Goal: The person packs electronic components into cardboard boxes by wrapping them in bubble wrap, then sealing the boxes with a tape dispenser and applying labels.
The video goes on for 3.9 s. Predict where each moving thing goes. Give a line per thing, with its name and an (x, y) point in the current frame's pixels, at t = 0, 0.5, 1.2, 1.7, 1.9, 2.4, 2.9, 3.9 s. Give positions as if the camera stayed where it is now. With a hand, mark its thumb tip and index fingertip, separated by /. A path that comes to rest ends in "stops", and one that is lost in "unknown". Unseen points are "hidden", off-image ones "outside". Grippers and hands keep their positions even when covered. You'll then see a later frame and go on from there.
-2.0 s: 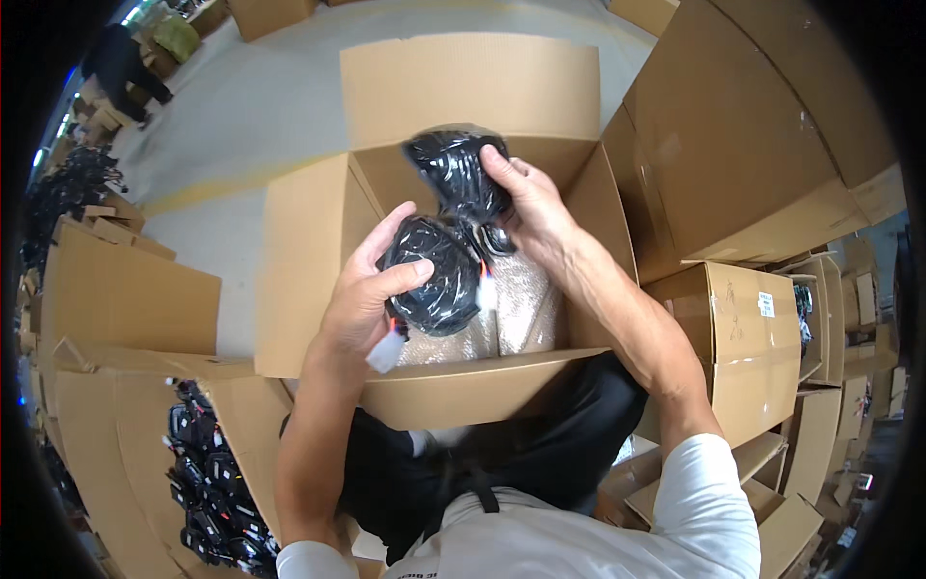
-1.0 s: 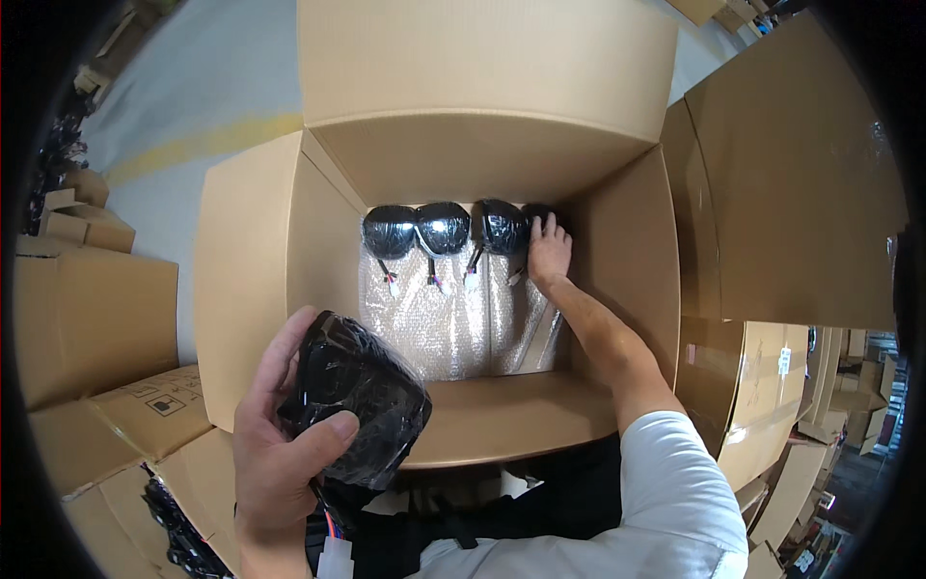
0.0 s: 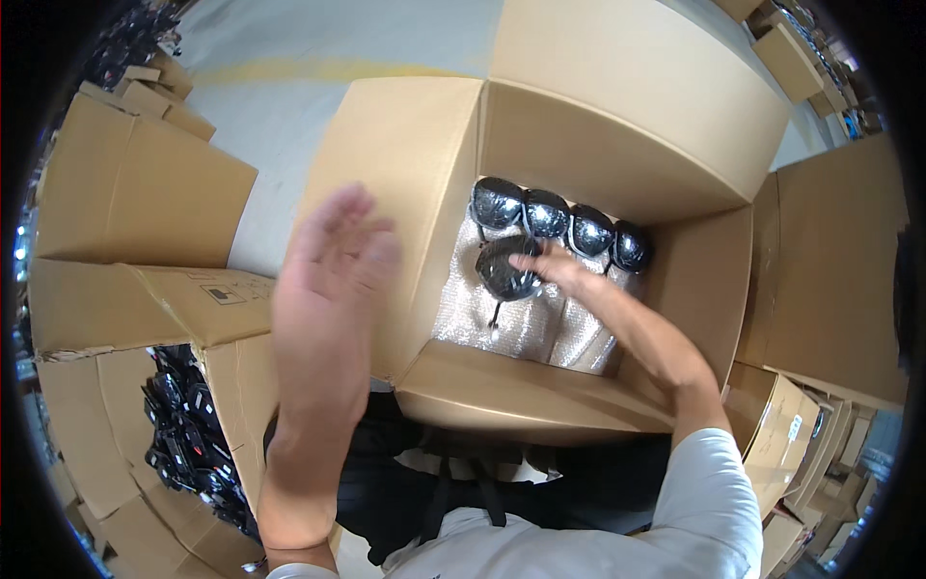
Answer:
black plastic-wrapped component: (509, 268) (477, 264) stops
black plastic-wrapped component: hidden hidden hidden hidden hidden hidden (85, 424) (529, 270)
black plastic-wrapped component: hidden hidden hidden hidden hidden hidden (87, 404) (372, 254)
left hand: (385, 243)/(350, 195) (411, 317)/(378, 233) (475, 341)/(447, 253) (223, 453)/(229, 431) (171, 439)/(158, 437) (207, 432)/(193, 430) unknown
right hand: (505, 257)/(505, 244) (497, 251)/(481, 253) (497, 253)/(503, 241) (576, 283)/(575, 262) (613, 296)/(612, 285) (617, 339)/(622, 321) (399, 383)/(390, 331) (546, 269)/(541, 274)

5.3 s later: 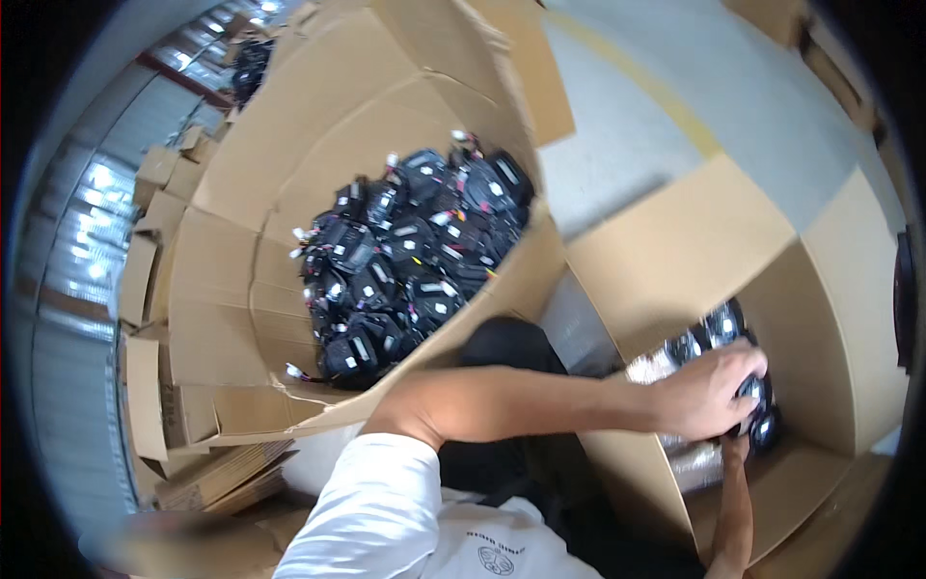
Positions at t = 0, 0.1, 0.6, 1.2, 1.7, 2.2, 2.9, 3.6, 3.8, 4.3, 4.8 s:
black plastic-wrapped component: hidden hidden hidden (367, 214) (741, 452) (761, 469) (739, 461) stops
black plastic-wrapped component: hidden (347, 247) (355, 246) (333, 224) (634, 190) (755, 378) (748, 370) hidden hidden hidden hidden
black plastic-wrapped component: hidden hidden hidden hidden hidden hidden hidden hidden hidden (347, 356) (376, 345)
left hand: (749, 402)/(753, 375) (706, 430)/(710, 409) (362, 261)/(326, 249) (358, 226)/(340, 233) (500, 155)/(619, 160) (753, 363)/(755, 336) (764, 350)/(760, 327) (748, 340)/(759, 289) (780, 370)/(787, 338) (400, 262)/(381, 268) (387, 338)/(383, 303)
right hand: (722, 425)/(733, 418) (741, 437)/(746, 441) (746, 486)/(749, 484) (734, 456)/(741, 445) unknown

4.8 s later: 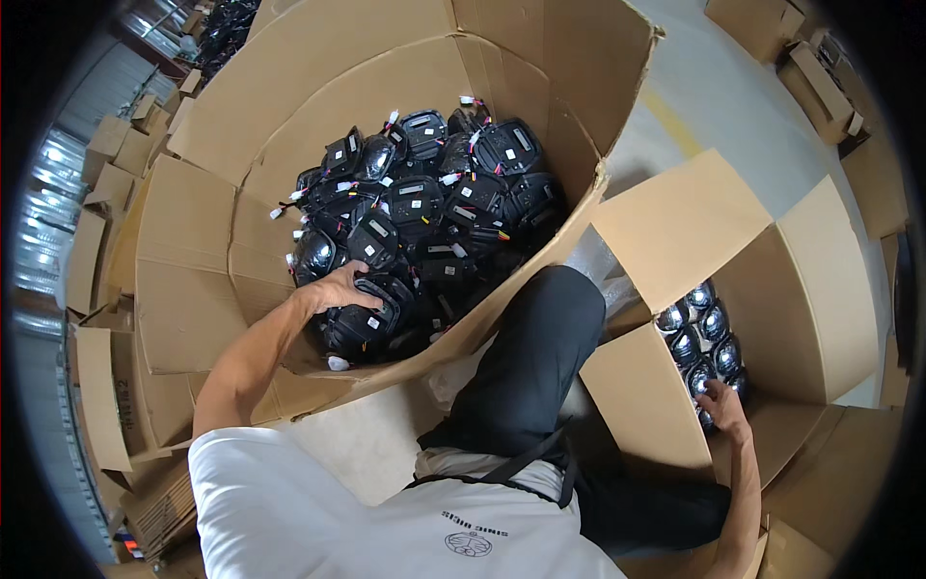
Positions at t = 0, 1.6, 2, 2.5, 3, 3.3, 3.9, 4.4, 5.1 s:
black plastic-wrapped component: (365, 313) (729, 268) (734, 278) (739, 360) (682, 434) (676, 407) stops
black plastic-wrapped component: hidden hidden hidden hidden hidden hidden (593, 166) (749, 397) (674, 443)
left hand: (376, 304)/(363, 268) (732, 223)/(724, 217) (733, 242)/(728, 230) (768, 279)/(738, 262) (779, 309)/(769, 298) (564, 192)/(552, 189) (548, 129)/(553, 156) (727, 376)/(720, 368) (724, 299)/(735, 270)
right hand: (699, 399)/(705, 386) (662, 385)/(659, 383) (685, 360)/(681, 368) (714, 387)/(726, 369) (668, 436)/(664, 442) (708, 419)/(705, 425) (726, 367)/(777, 293) (759, 394)/(748, 390) (663, 463)/(686, 448)

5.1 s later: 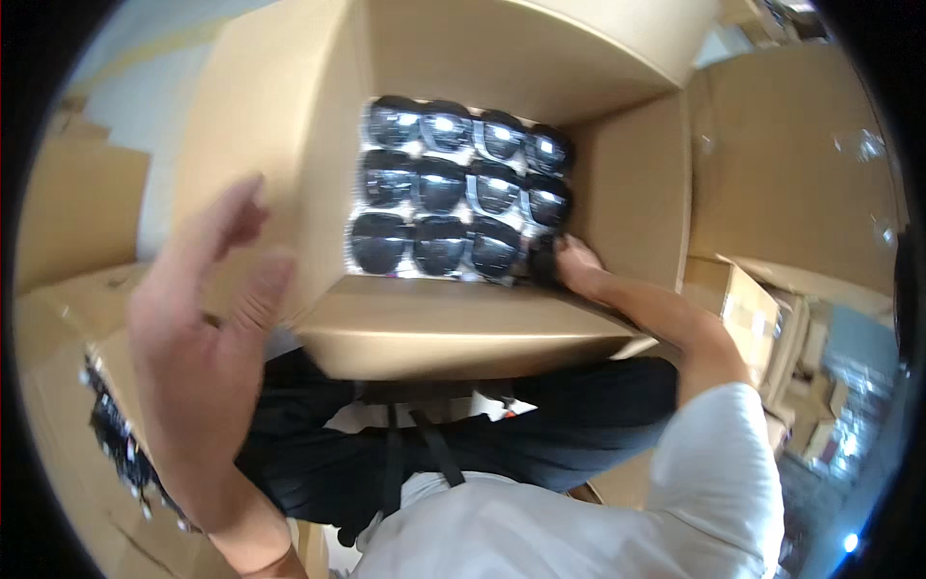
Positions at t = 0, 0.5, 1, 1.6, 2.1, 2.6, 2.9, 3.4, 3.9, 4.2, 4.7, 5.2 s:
bubble wrap sheet: (244, 359) (244, 359) (285, 364) (195, 513) (737, 391) hidden (505, 84) (476, 198) (470, 188) (474, 185) (463, 189) (463, 189)
left hand: (288, 265)/(265, 192) (262, 401)/(257, 386) (299, 361)/(301, 373) (104, 522)/(73, 465) unknown
right hand: (557, 285)/(565, 249) (564, 271)/(552, 228) (551, 251)/(548, 243) (408, 500)/(308, 163) unknown

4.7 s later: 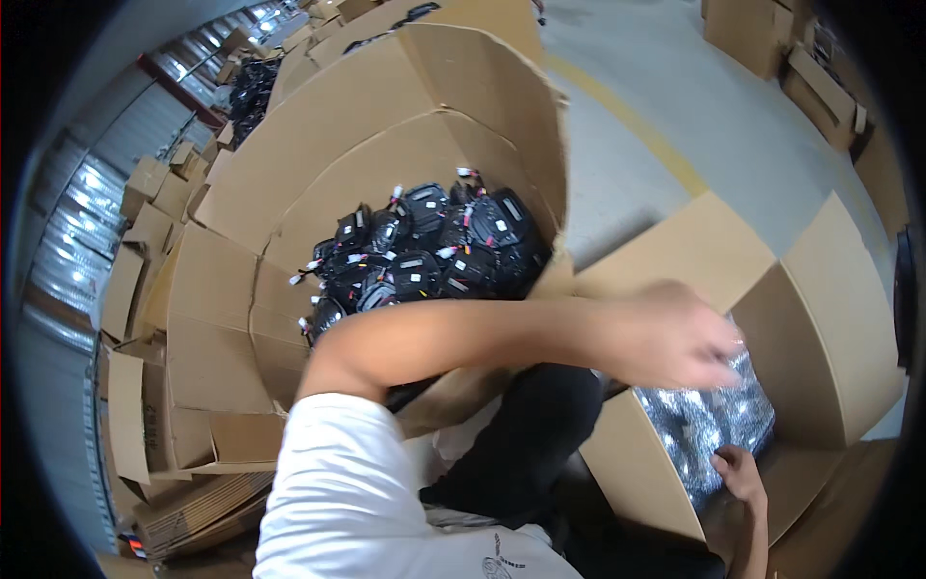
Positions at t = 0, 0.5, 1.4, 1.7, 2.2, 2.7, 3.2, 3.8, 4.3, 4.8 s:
black plastic-wrapped component: hidden hidden hidden hidden (783, 351) (716, 340) stops
black plastic-wrapped component: (354, 229) (364, 228) (355, 205) (471, 160) (779, 271) (730, 262) (762, 331) (737, 383) (735, 377) (734, 374)
left hand: (711, 372)/(699, 354) (411, 246)/(393, 227) (326, 209)/(329, 201) (412, 128)/(424, 105) (752, 229)/(743, 196) (706, 248)/(704, 216) (746, 312)/(744, 281) (738, 328)/(732, 276) (736, 341)/(736, 288) (740, 362)/(752, 304)
right hand: (714, 467)/(720, 464) (712, 494)/(719, 486) (717, 485)/(724, 475) (591, 347)/(601, 282) (785, 351)/(783, 345) (716, 347)/(712, 351) (751, 370)/(746, 319) (732, 395)/(735, 402) (731, 390)/(746, 390) (702, 363)/(711, 347)

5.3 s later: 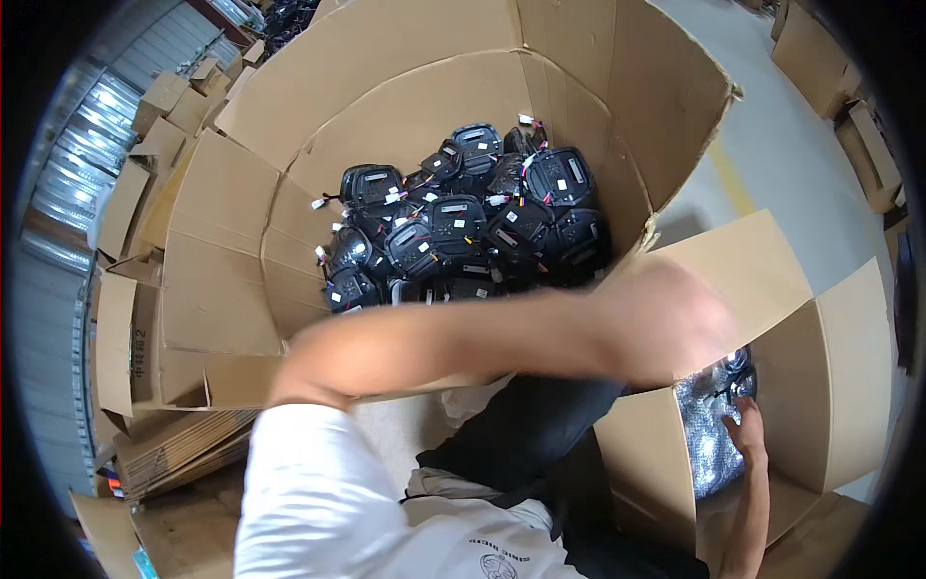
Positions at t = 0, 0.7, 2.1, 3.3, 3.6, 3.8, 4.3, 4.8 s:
black plastic-wrapped component: hidden hidden (836, 380) (768, 419) (757, 424) stops
black plastic-wrapped component: hidden hidden (799, 254) (770, 423) (759, 478) (756, 457) stops
left hand: (689, 342)/(686, 331) (370, 297)/(383, 293) (798, 275)/(795, 278) (786, 379)/(763, 366) (781, 408)/(764, 388) (772, 408)/(764, 388) (696, 356)/(690, 349) (567, 171)/(547, 138)
right hand: (724, 416)/(734, 396) (711, 491)/(726, 472) (803, 422)/(825, 405) (767, 446)/(766, 441) (753, 488)/(752, 486) (741, 467)/(745, 475) (736, 490)/(740, 481) (712, 521)/(724, 514)

